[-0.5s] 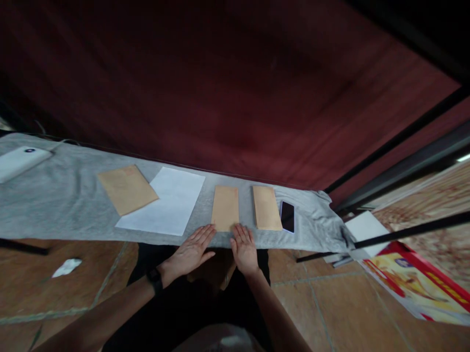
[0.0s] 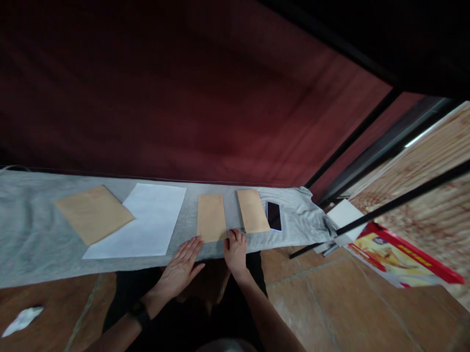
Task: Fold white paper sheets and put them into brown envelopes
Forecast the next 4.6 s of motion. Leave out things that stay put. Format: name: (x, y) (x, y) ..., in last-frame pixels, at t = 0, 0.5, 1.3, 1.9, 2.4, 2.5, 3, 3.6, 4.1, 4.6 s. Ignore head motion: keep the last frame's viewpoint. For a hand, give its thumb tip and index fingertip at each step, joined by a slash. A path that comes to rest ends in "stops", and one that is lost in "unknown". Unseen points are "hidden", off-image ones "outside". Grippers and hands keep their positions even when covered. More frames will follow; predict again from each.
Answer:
brown envelope: (211, 218) (217, 215) (256, 211) stops
white paper sheet: (144, 221) (144, 221) (144, 221) (144, 221) (144, 221) (143, 220) (150, 221) (196, 220) stops
left hand: (203, 266)/(204, 244) (203, 263)/(203, 242) (200, 263)/(203, 245) (201, 262)/(203, 245) (163, 250)/(160, 239) (162, 250)/(163, 239) (167, 243)/(174, 236) (220, 239)/(225, 236) (219, 247)/(215, 236) (194, 239)/(188, 229)
right hand: (229, 242)/(228, 233) (229, 227)/(230, 220) (268, 223)/(268, 219) (268, 227)/(269, 221) (235, 242)/(228, 234) (234, 242)/(228, 234) (233, 243)/(228, 234) (236, 234)/(232, 229) (226, 230)/(226, 224) (222, 228)/(224, 219)

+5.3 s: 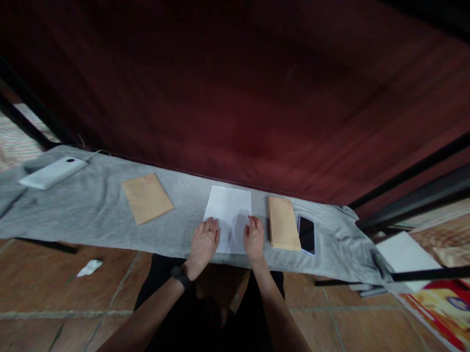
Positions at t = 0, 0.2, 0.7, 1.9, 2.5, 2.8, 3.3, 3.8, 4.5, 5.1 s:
left hand: (218, 231)/(218, 221) (237, 223)/(237, 213) (232, 200)/(229, 191) (223, 213)/(221, 201) (219, 236)/(225, 221) (218, 238)/(218, 222) (215, 248)/(220, 233) (217, 254)/(223, 239) (207, 243)/(222, 234) (231, 234)/(235, 221)
right hand: (249, 227)/(247, 217) (234, 234)/(232, 220) (231, 230)/(234, 217) (239, 197)/(245, 190) (222, 228)/(225, 216) (234, 234)/(237, 221) (241, 244)/(246, 230) (236, 251)/(237, 236) (229, 253)/(231, 234) (227, 252)/(230, 235)

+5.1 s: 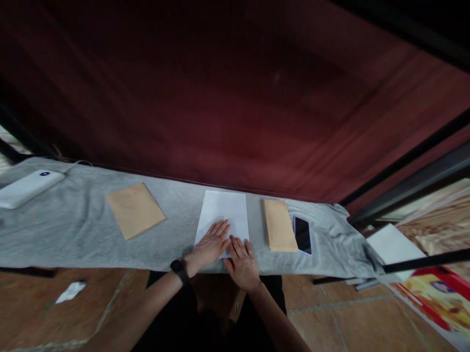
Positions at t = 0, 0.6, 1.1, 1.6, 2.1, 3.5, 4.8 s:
left hand: (228, 242)/(231, 228) (219, 227)/(217, 214) (206, 250)/(208, 232) (202, 258)/(212, 243) (196, 255)/(210, 244) (194, 245)/(194, 248) (202, 220)/(200, 224)
right hand: (225, 261)/(227, 243) (224, 260)/(227, 242) (225, 260)/(227, 242) (225, 260)/(227, 243) (229, 260)/(228, 244) (246, 250)/(242, 248) (246, 221)/(245, 223)

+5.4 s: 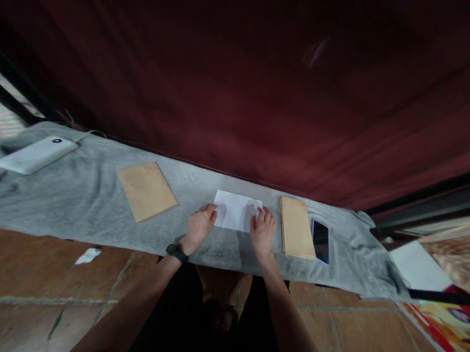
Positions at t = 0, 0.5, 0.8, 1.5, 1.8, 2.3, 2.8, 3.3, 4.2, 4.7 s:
left hand: (214, 213)/(216, 208) (214, 217)/(217, 212) (212, 217)/(217, 212) (242, 219)/(244, 209) (238, 214)/(239, 202) (228, 212)/(233, 201) (231, 211)/(233, 200) (225, 206)/(221, 193) stops
right hand: (255, 218)/(258, 209) (239, 222)/(243, 210) (242, 223)/(247, 211) (244, 224)/(247, 211) (244, 222)/(248, 210) (231, 208)/(235, 199) (244, 209)/(249, 199) (253, 215)/(261, 205) stops

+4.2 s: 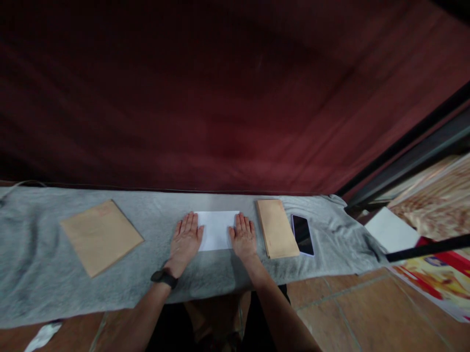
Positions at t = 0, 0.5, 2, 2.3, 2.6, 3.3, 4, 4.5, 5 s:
white paper sheet: (216, 231) (215, 231) (211, 232) (211, 230) (217, 222) (212, 245) stops
left hand: (201, 228)/(195, 215) (198, 231)/(193, 217) (194, 238)/(191, 229) (193, 236)/(188, 226) (188, 228)/(190, 219) unknown
right hand: (232, 229)/(238, 216) (232, 229)/(238, 216) (231, 235)/(237, 222) (213, 250)/(219, 228) (225, 232)/(220, 221) (233, 245)/(233, 230) (220, 245)/(218, 228) (218, 242)/(218, 227) (209, 240)/(209, 227)

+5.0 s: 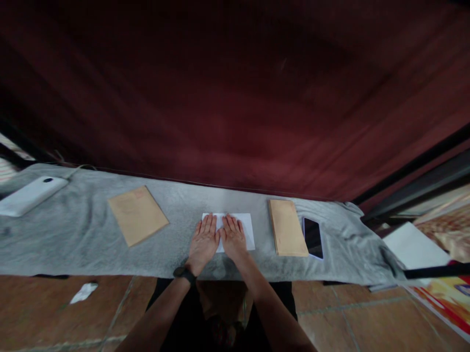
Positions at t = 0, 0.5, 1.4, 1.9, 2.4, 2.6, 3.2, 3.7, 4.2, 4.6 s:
left hand: (218, 233)/(216, 218) (219, 232)/(215, 218) (219, 232)/(215, 218) (221, 234)/(218, 221) (231, 251)/(226, 234) (220, 251)/(215, 233) (229, 239)/(229, 225) (224, 236)/(222, 221) stops
right hand: (223, 230)/(224, 218) (236, 228)/(239, 216) (224, 244)/(225, 229) (236, 245)/(239, 231) (237, 246)/(239, 231) (236, 246)/(239, 231) (236, 245)/(240, 230) (236, 246)/(239, 230) (235, 243)/(238, 229) (227, 234)/(227, 222)

